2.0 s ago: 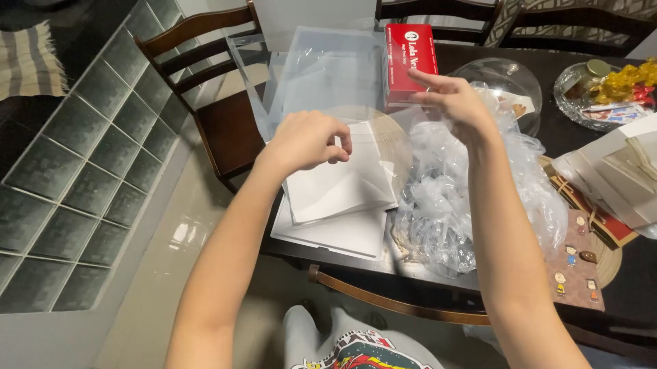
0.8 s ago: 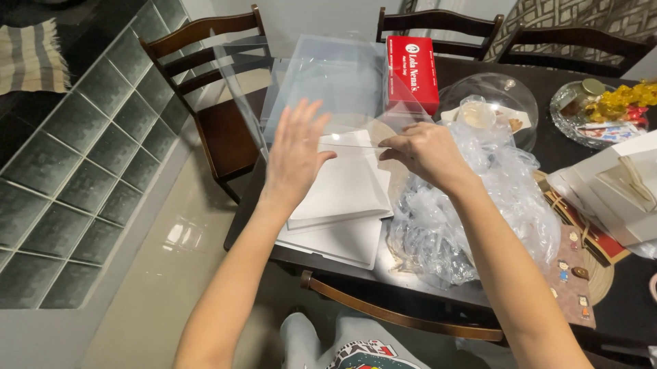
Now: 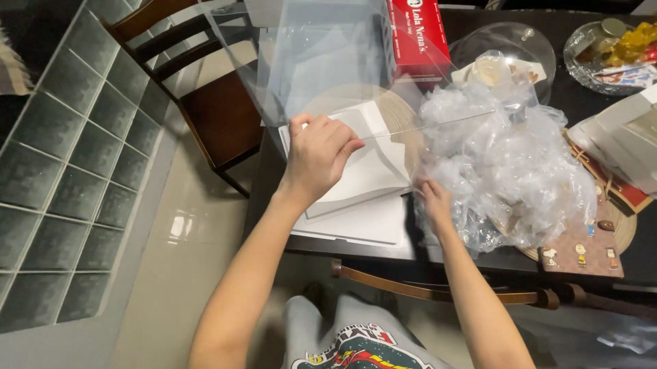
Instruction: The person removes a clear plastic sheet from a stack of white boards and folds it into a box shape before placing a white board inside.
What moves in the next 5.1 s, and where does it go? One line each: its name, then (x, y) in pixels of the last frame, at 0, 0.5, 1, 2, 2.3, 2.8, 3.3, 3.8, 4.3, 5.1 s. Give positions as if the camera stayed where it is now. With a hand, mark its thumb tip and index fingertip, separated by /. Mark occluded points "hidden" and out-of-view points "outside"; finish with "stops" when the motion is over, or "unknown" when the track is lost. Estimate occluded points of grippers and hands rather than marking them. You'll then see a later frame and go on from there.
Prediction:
clear plastic box sheet: (359, 103) (348, 105) (346, 93) (338, 131) (335, 137) (336, 144) (320, 154) (309, 143) (347, 123) (373, 115)
white square board: (349, 159) (350, 160) (337, 167) (327, 180) (322, 188) (333, 187) (294, 202) (294, 202) (330, 177) (354, 171)
left hand: (363, 144)/(350, 146) (338, 122)/(334, 126) (344, 106)/(334, 118) (311, 151)/(299, 162) (294, 162)/(283, 174) (285, 173)/(273, 178) (286, 178)/(273, 185) (225, 164)/(230, 167) (308, 200)/(311, 205) (283, 129)/(297, 134)
right hand: (424, 183)/(423, 175) (396, 179)/(389, 189) (384, 142)/(382, 139) (400, 215)/(391, 218) (396, 229)/(382, 236) (388, 234)/(375, 228) (398, 238)/(441, 225) (378, 200)/(373, 195) (465, 118)/(453, 107) (496, 106)/(510, 93)

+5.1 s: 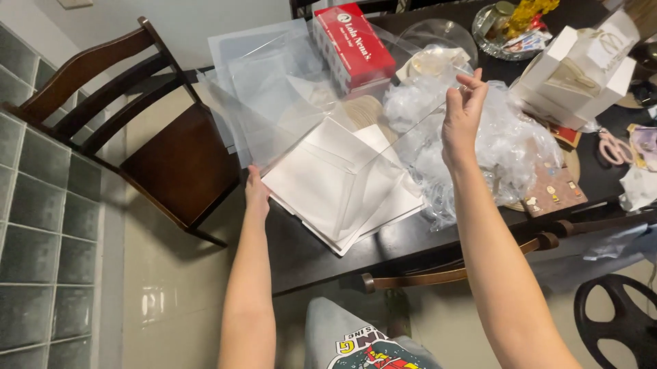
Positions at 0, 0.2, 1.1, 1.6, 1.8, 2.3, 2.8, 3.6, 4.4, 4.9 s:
clear plastic box sheet: (339, 128) (341, 127) (337, 137) (337, 140) (336, 140) (337, 142) (344, 150) (322, 157) (319, 153) (332, 142)
left hand: (250, 166)/(263, 168) (256, 172)/(259, 175) (320, 229)/(328, 245) (329, 231)/(340, 248) (326, 234)/(339, 247) (330, 232)/(341, 246) (356, 225)/(335, 202) (269, 201)/(271, 154) (250, 167)/(250, 132) (232, 153)/(258, 156)
right hand: (450, 91)/(458, 77) (453, 91)/(459, 78) (436, 89)/(441, 76) (433, 85)/(440, 71) (432, 84)/(439, 70) (433, 87)/(438, 73) (419, 99)/(421, 95) (364, 216)/(341, 188) (324, 200)/(332, 197) (327, 196)/(330, 191)

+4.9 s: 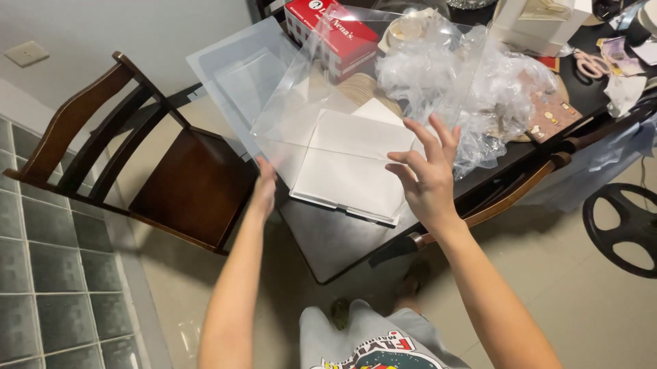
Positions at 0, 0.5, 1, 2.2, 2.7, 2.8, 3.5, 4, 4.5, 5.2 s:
clear plastic box sheet: (364, 118) (378, 103) (387, 107) (412, 88) (406, 79) (405, 82) (411, 81) (387, 90) (391, 90) (392, 106)
white square board: (352, 167) (358, 163) (369, 163) (373, 142) (369, 143) (369, 144) (368, 141) (361, 141) (363, 139) (371, 156)
left hand: (259, 157)/(280, 155) (355, 209)/(340, 201) (316, 161)/(278, 146) (376, 174)/(362, 179) (323, 170)/(326, 176) (319, 157)/(326, 175) (338, 152)/(341, 180) (317, 170)/(326, 184) (323, 168)/(329, 171) (317, 179)/(291, 165)
right hand: (388, 166)/(393, 160) (465, 99)/(462, 83) (467, 101)/(465, 82) (500, 101)/(543, 53) (490, 109)/(523, 59) (487, 110)/(519, 61) (507, 98)/(539, 52) (477, 99)/(500, 63) (483, 91)/(506, 54) (506, 68)/(517, 58)

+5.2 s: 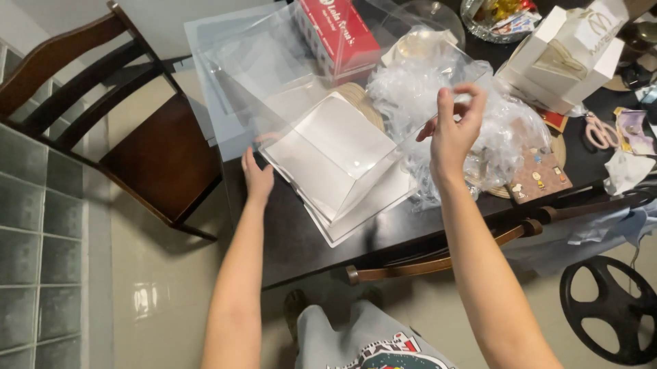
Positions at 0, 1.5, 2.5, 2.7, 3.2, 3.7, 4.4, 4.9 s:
clear plastic box sheet: (344, 108) (396, 112) (398, 108) (395, 107) (399, 106) (389, 107) (392, 127) (396, 132)
white square board: (331, 156) (360, 157) (365, 147) (362, 147) (363, 153) (363, 160) (363, 169) (364, 173)
left hand: (270, 165)/(246, 146) (314, 176)/(312, 195) (307, 163)/(309, 171) (310, 157)/(305, 165) (310, 127)/(313, 124) (312, 116)/(323, 99) (319, 118)/(313, 130) (327, 124)/(319, 133)
right hand: (441, 92)/(459, 85) (489, 115)/(500, 97) (478, 110)/(492, 91) (474, 112)/(490, 93) (468, 114)/(486, 96) (470, 111)/(482, 96) (476, 101)/(499, 86) (478, 104)/(496, 90)

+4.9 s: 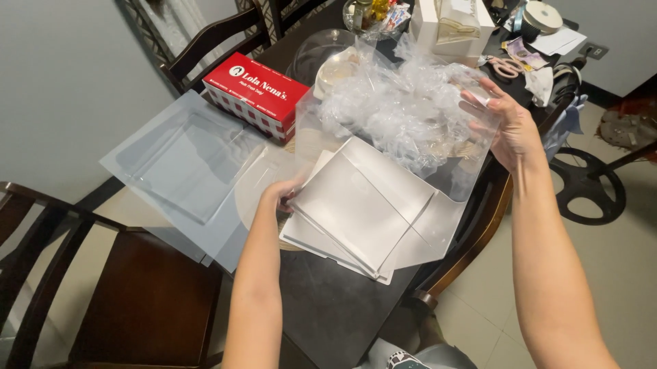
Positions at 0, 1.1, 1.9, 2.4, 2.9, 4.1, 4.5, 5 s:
clear plastic box sheet: (390, 154) (398, 129) (376, 146) (382, 135) (397, 156) (390, 133) (424, 129) (439, 130)
left hand: (304, 177)/(298, 189) (305, 128)/(272, 103) (293, 134)/(256, 99) (323, 117)/(274, 81) (281, 167)/(291, 165) (278, 160)/(282, 159) (397, 161)/(388, 136) (375, 158)/(369, 151)
right hand: (490, 100)/(482, 80) (483, 103)/(481, 80) (351, 153)/(332, 148) (312, 199)/(283, 191) (321, 201)/(291, 194) (492, 92)/(480, 72) (491, 90)/(484, 66) (414, 195)/(402, 198)

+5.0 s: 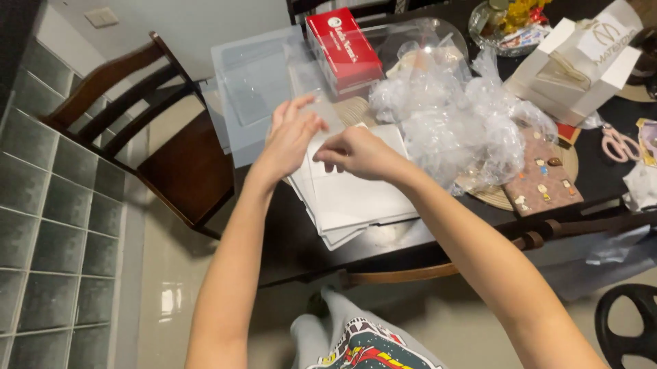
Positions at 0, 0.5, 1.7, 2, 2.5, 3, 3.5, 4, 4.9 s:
clear plastic box sheet: (380, 128) (368, 121) (383, 126) (371, 132) (380, 145) (384, 132) (372, 122) (385, 129) (396, 133)
left hand: (313, 120)/(322, 117) (305, 120)/(312, 133) (292, 70)/(300, 49) (278, 111)/(273, 88) (293, 149)/(303, 132) (295, 150)/(313, 131) (298, 139)/(302, 125) (308, 146)/(320, 122) (354, 45)/(355, 13)
right hand: (319, 159)/(318, 161) (321, 180)/(322, 175) (301, 182)/(302, 146) (373, 202)/(353, 173) (315, 160)/(322, 151) (313, 151)/(321, 144) (309, 156)/(315, 138) (313, 156)/(320, 139) (310, 151)/(317, 138)

